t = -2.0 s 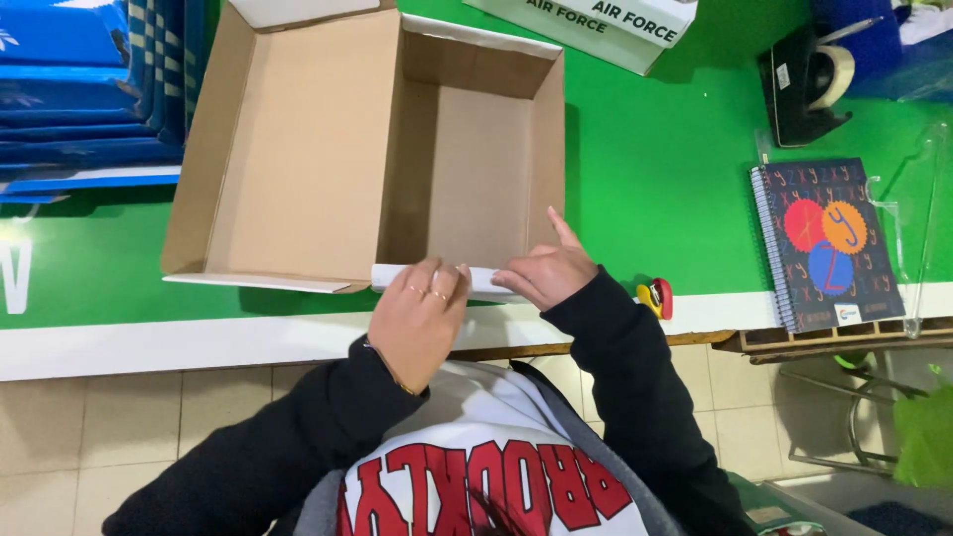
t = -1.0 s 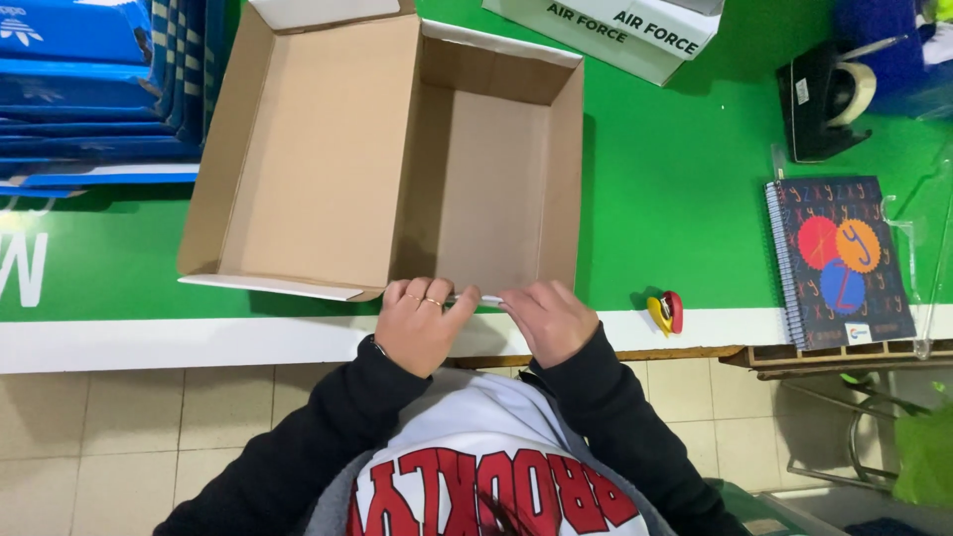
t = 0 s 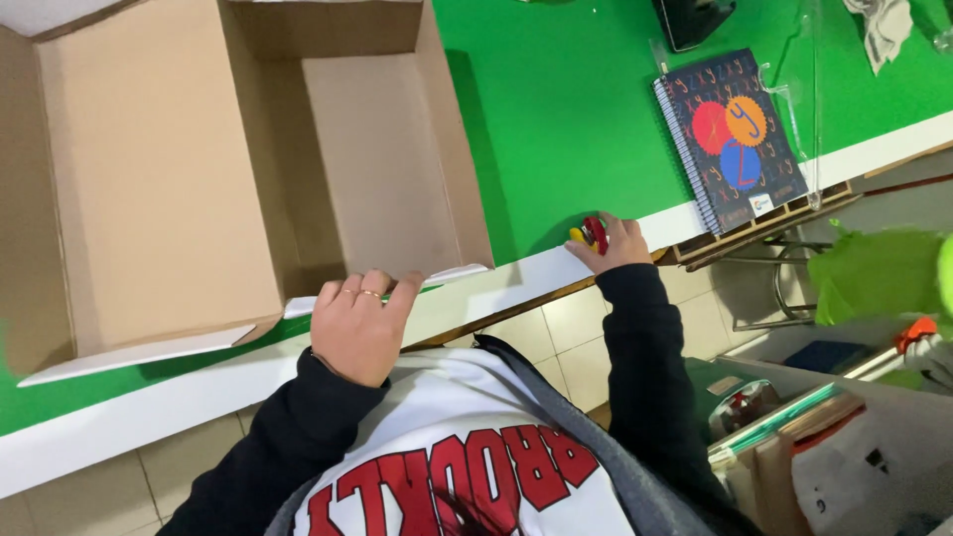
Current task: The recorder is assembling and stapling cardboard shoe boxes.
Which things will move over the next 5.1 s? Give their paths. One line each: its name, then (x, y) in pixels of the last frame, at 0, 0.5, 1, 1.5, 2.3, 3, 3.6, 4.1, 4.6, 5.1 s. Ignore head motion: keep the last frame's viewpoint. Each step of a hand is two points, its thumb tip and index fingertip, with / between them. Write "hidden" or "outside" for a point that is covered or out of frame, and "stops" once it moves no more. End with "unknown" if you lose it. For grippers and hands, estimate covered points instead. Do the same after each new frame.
red and yellow mini stapler: (591, 235) (569, 217) (524, 310) (521, 313) (480, 295) (479, 289) (478, 283) (405, 296) (421, 295) (421, 292)
left hand: (396, 300)/(415, 274) (401, 300)/(417, 272) (408, 306)/(428, 262) (448, 306)/(455, 277) (446, 298)/(452, 277) (446, 294)/(448, 282) (367, 301)/(367, 276) stops
right hand: (570, 245)/(604, 207) (536, 237)/(560, 210) (497, 329)/(518, 302) (498, 331)/(520, 300) (484, 312)/(474, 260) (485, 283)/(486, 267) (483, 285)/(485, 260) (412, 309)/(416, 269) (434, 295)/(386, 249) (436, 287)/(388, 256)

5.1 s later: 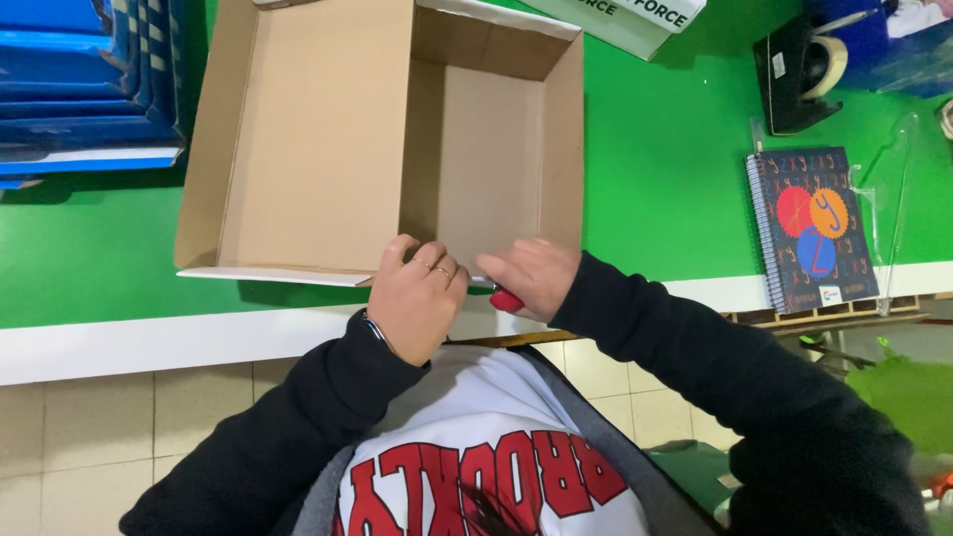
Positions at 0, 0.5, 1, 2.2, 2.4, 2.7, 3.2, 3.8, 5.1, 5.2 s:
white cardboard shoe box: (396, 146) (399, 145) (397, 137) (415, 142) (415, 143) (405, 140) (417, 136) (426, 143) (411, 153) (410, 154)
red and yellow mini stapler: (505, 296) (497, 294) (495, 294) (495, 293) (498, 294) (490, 299) (438, 294) (441, 296) (475, 275) (468, 275)
left hand: (456, 291)/(457, 271) (457, 290)/(458, 272) (459, 293)/(460, 274) (435, 290)/(435, 276) (425, 289)/(424, 274) (412, 290)/(418, 269) (413, 299)/(422, 273) (419, 301)/(421, 291) (436, 290)/(438, 277) (439, 291)/(438, 278)
right hand: (507, 298)/(476, 257) (505, 301)/(496, 277) (483, 306)/(496, 277) (489, 288)/(508, 277) (489, 289)/(510, 278) (474, 308)/(498, 277) (424, 299)/(441, 268) (444, 295)/(450, 271) (466, 305)/(467, 252) (463, 302)/(466, 253)

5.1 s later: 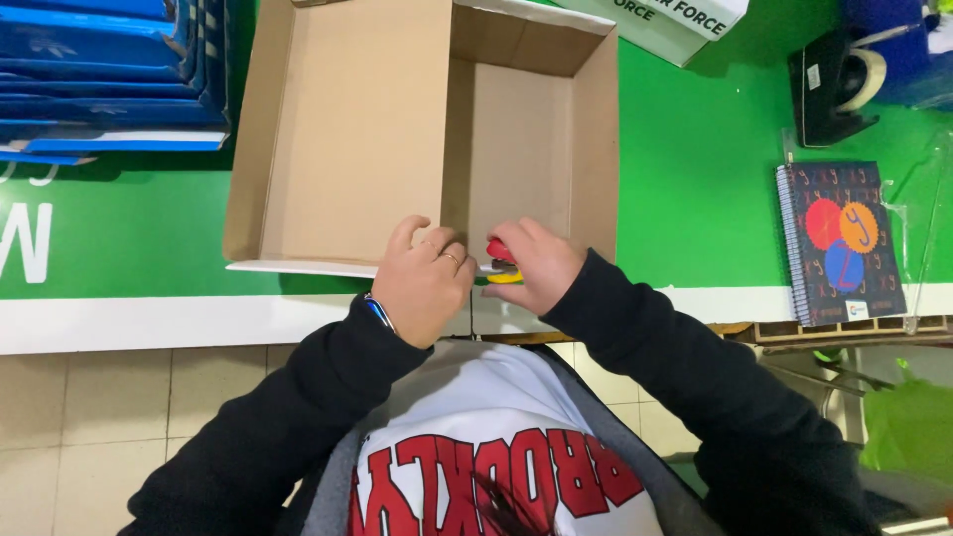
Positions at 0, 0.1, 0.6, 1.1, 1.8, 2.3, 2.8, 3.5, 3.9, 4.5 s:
white cardboard shoe box: (438, 140) (437, 142) (441, 142) (441, 140) (409, 161) stops
red and yellow mini stapler: (502, 262) (494, 262) (488, 270) (489, 277) (541, 305) (569, 332) (701, 296) (649, 327) stops
wooden drawer: (536, 338) (536, 338) (536, 338) (536, 338) (536, 338) (536, 338) (536, 338) (583, 356) (579, 341) (538, 374)
left hand: (461, 276)/(464, 263) (464, 277)/(463, 264) (468, 280)/(465, 270) (468, 287)/(467, 271) (516, 335)/(508, 301) (508, 336)/(520, 312) (501, 382)/(518, 346) (471, 415)/(470, 397) (484, 439)/(482, 423) (496, 437)/(493, 422)
right hand: (488, 293)/(492, 240) (485, 291)/(491, 241) (487, 291)/(495, 255) (488, 291)/(493, 266) (518, 329)/(526, 275) (539, 363)/(564, 310) (649, 298)/(680, 279) (616, 357)/(582, 347) (596, 326)/(567, 320) (564, 427)/(532, 417)

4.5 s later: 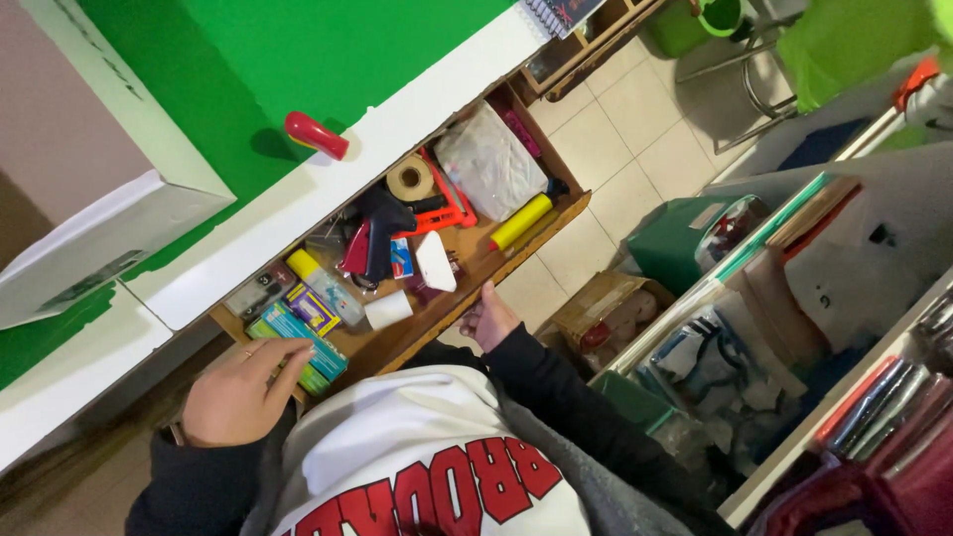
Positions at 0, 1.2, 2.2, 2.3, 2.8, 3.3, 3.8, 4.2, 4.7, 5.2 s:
wooden drawer: (410, 253) (394, 236) stops
small blue staple box: (401, 258) (401, 258) (388, 256) (386, 257) (379, 262) (371, 267) (354, 313) (349, 319) (356, 320) (361, 330)
whitish plastic bag: (488, 164) (447, 159) (396, 177) stops
left hand: (306, 355)/(303, 341) (294, 346)/(292, 329) (384, 297)/(389, 282) (396, 280)/(398, 267) (406, 274)/(404, 264) (380, 287)/(373, 250) (353, 331)/(347, 287) (339, 340)/(334, 298) (346, 347)/(338, 299) (374, 349)/(355, 302)
right hand: (491, 278)/(459, 290) (442, 228)/(463, 176) (609, 176)/(614, 126) (626, 188)/(635, 138) (649, 290)/(665, 259) (652, 275)/(683, 220) (408, 336)/(385, 266) (397, 329)/(381, 287) (413, 329)/(399, 289) (413, 330)/(400, 292)

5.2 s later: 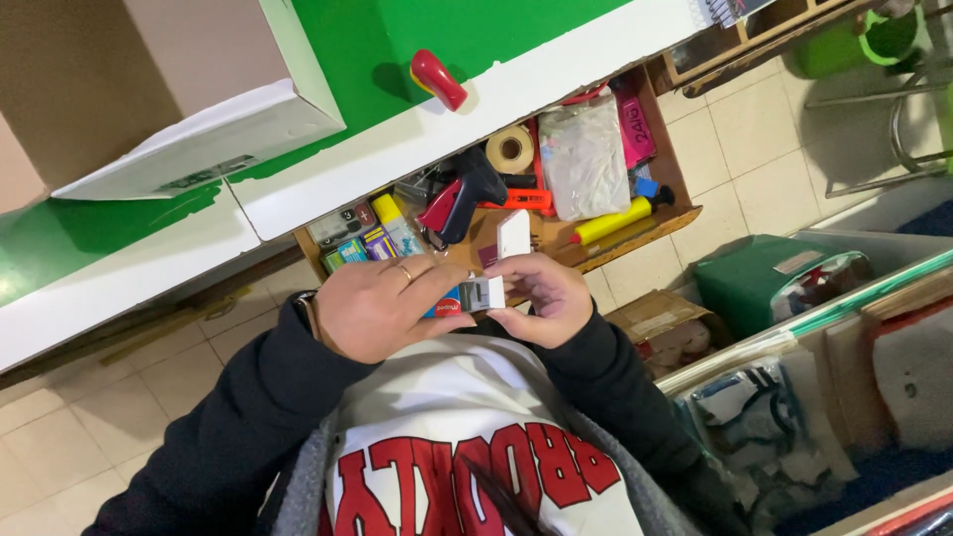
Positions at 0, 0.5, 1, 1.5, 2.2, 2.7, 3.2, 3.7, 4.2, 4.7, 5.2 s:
small blue staple box: (454, 301) (445, 313) (438, 327) (445, 333) (437, 326) (432, 292) (435, 266) (449, 266) (460, 273) (459, 283) hidden
strip of staples: hidden hidden hidden hidden (524, 266) (514, 109) stops
left hand: (463, 324)/(459, 272) (447, 329)/(452, 281) (445, 350)/(461, 305) (445, 365)/(470, 322) (445, 356)/(465, 312) (451, 315)/(458, 279) (453, 279)/(445, 239) (458, 281)/(457, 233) (474, 305)/(471, 229) (454, 316)/(472, 253) (443, 274)/(474, 248)
right hand: (496, 314)/(495, 272) (489, 313)/(472, 305) (505, 339)/(474, 317) (512, 365)/(479, 345) (511, 273)/(510, 264) (523, 108)/(527, 101) (478, 257)/(467, 266) (467, 263)/(462, 257) (476, 259)/(474, 264) (475, 272)/(471, 276) (485, 259)/(490, 248)

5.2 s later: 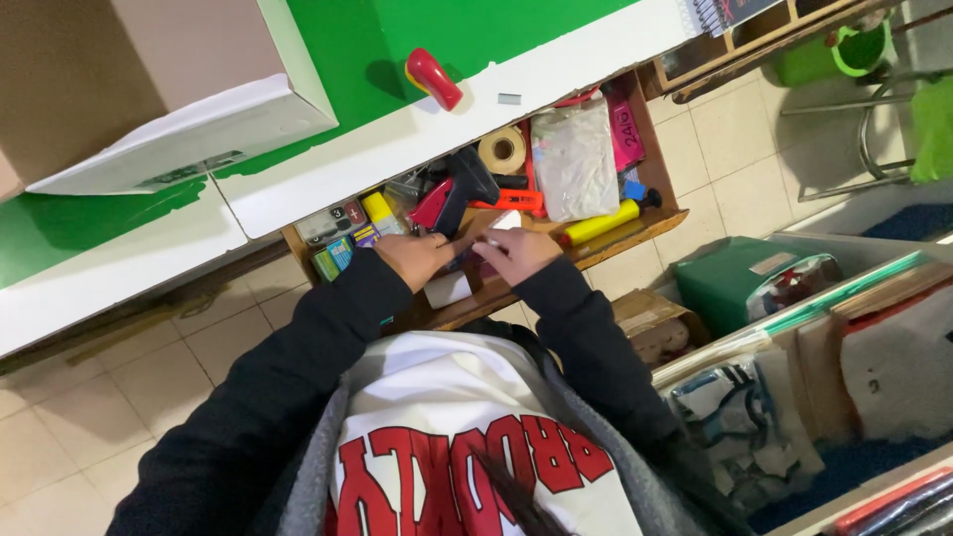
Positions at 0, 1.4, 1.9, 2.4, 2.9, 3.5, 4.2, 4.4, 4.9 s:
red and yellow mini stapler: (433, 79) (433, 79) (433, 79) (462, 85) (420, 239) (371, 298) (369, 330) (378, 320) (372, 344)
wooden drawer: (488, 208) (502, 218) (485, 171) stops
strip of staples: (509, 98) (509, 98) (509, 98) (528, 120) (520, 140) (457, 311) (442, 316) (445, 317) (433, 322)
left hand: (436, 264)/(468, 238) (432, 245)/(471, 210) (453, 207)/(455, 132) (457, 111)/(479, 75) (435, 244)/(431, 200) (382, 239)/(393, 219) (442, 307)/(402, 260) (444, 301)/(403, 256) (444, 328)/(398, 271)
right hand: (480, 249)/(484, 238) (620, 169)/(594, 141) (589, 121)/(631, 100) (526, 121)/(528, 107) (521, 149)/(522, 128) (450, 315)/(460, 296) (462, 323)/(437, 317) (457, 320)/(435, 316) (462, 332)/(457, 323)

